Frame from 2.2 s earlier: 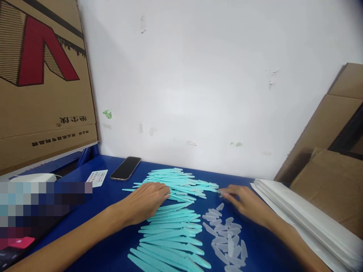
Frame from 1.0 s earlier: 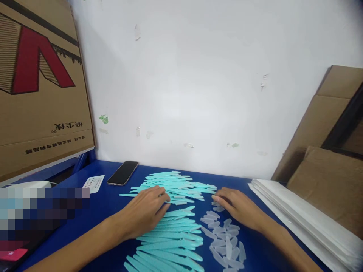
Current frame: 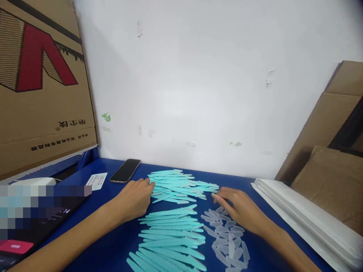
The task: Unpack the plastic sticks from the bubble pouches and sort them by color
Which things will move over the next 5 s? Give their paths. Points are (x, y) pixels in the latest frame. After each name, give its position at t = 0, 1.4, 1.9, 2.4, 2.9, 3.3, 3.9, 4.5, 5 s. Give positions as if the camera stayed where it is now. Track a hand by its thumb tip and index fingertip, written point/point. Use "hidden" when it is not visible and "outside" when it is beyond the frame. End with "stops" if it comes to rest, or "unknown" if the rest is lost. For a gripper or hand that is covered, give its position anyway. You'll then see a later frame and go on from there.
teal plastic stick: (167, 199) (174, 199) (176, 207) (174, 209) (174, 209) hidden hidden hidden hidden
translucent plastic cap: hidden (203, 199) (218, 200) hidden hidden hidden hidden hidden hidden
teal plastic stick: hidden hidden hidden hidden (173, 195) (178, 191) (180, 203) (175, 204) (175, 208)
left hand: (147, 194)/(150, 194) (176, 202)/(168, 206) (171, 209)/(174, 211) (161, 200)/(163, 200) (147, 196)/(162, 195) (149, 189)/(160, 190) (171, 200)/(175, 203) (165, 200)/(165, 206) (168, 211)/(176, 209)
right hand: (215, 195)/(215, 206) (208, 203)/(203, 201) (217, 196)/(216, 205) (214, 198)/(211, 204) (213, 199)/(211, 205) (212, 199)/(210, 205) (201, 210)/(192, 202) (215, 199)/(211, 200) (212, 198)/(213, 207)

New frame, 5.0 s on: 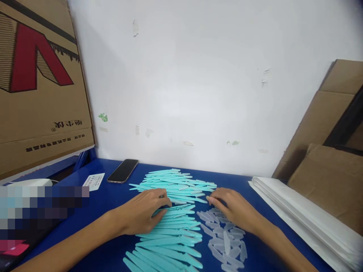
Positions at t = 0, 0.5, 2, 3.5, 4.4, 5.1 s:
translucent plastic cap: hidden (201, 200) (217, 196) hidden hidden hidden
left hand: (165, 211)/(173, 208) (159, 199)/(164, 197) (167, 201)/(166, 205) (171, 200)/(173, 203) (167, 200)/(167, 206) (168, 193)/(176, 184)
right hand: (209, 197)/(210, 206) (207, 199)/(203, 205) (217, 196)/(217, 196) (198, 208)/(192, 196) (211, 195)/(210, 201) (205, 197)/(200, 197)

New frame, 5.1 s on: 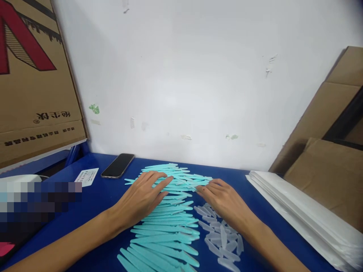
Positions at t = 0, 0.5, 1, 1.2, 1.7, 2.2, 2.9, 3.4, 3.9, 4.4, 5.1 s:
teal plastic stick: (179, 188) (177, 191) (170, 185) (171, 189) hidden hidden hidden hidden hidden hidden hidden
translucent plastic cap: hidden (189, 194) (209, 181) (212, 188) hidden hidden hidden hidden hidden hidden hidden
teal plastic stick: hidden hidden hidden hidden hidden hidden (151, 185) (159, 184) (173, 197) (175, 199) (173, 195)
left hand: (164, 189)/(173, 180) (163, 194)/(172, 188) (151, 179)/(161, 179) (149, 186)/(162, 190) (158, 189)/(166, 191) (160, 193)/(168, 195) (146, 184)/(151, 185) (150, 180)/(152, 188) (170, 207)/(171, 209) (168, 201)/(166, 205) (160, 195)/(168, 197)
right hand: (203, 192)/(197, 192) (197, 201)/(192, 202) (218, 184)/(213, 183) (214, 188)/(211, 190) (212, 189)/(210, 195) (210, 188)/(206, 190) (211, 190)/(205, 191) (214, 191)/(207, 194) (189, 215)/(182, 196) (197, 203)/(190, 202) (205, 195)/(200, 196)

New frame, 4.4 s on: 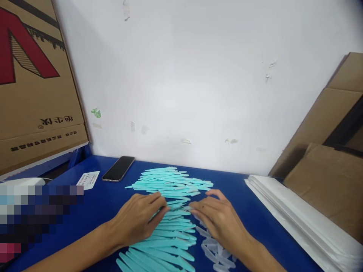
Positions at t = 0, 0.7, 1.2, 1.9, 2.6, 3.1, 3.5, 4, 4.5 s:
left hand: (167, 207)/(165, 211) (159, 200)/(167, 202) (158, 193)/(164, 194) (160, 195)/(160, 198) (162, 193)/(167, 194) (157, 192)/(160, 198) (157, 199)/(157, 203) (156, 195)/(160, 195) (157, 194)/(162, 195)
right hand: (195, 210)/(188, 209) (203, 201)/(198, 201) (202, 201)/(194, 195) (199, 203)/(191, 197) (201, 198)/(194, 198) (207, 194)/(202, 195) (205, 197)/(202, 192) (204, 196)/(201, 202) (203, 202)/(197, 194)

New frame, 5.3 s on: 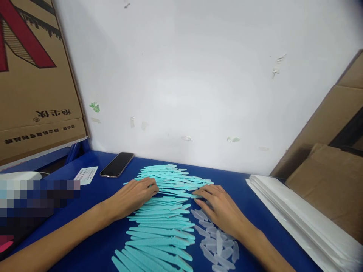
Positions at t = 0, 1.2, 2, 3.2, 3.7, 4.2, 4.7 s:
teal plastic stick: hidden (179, 193) (179, 193) (177, 193) (179, 189) (175, 195) (168, 197)
left hand: (153, 190)/(155, 195) (151, 177)/(153, 179) (159, 202)/(165, 199) (160, 201)/(165, 200) (160, 193)/(165, 185) (159, 191)/(163, 192) (157, 191)/(161, 192)
right hand: (198, 200)/(191, 195) (220, 184)/(214, 186) (208, 194)/(205, 198) (202, 195)/(199, 196) (209, 192)/(199, 192) (206, 193)/(195, 197) (208, 195)/(205, 196)

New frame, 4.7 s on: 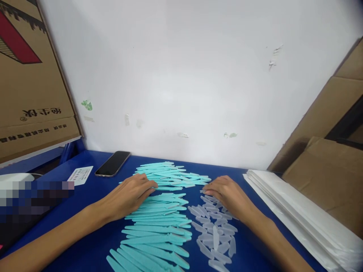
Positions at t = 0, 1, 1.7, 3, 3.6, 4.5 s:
left hand: (153, 189)/(157, 190) (154, 192)/(163, 192) (152, 188)/(157, 185) (159, 194)/(161, 194) (162, 195)/(163, 200) (154, 194)/(159, 196)
right hand: (205, 191)/(202, 192) (202, 191)/(196, 190) (197, 195)/(191, 194) (190, 203)/(183, 191) (190, 199)/(188, 201) (206, 189)/(202, 190)

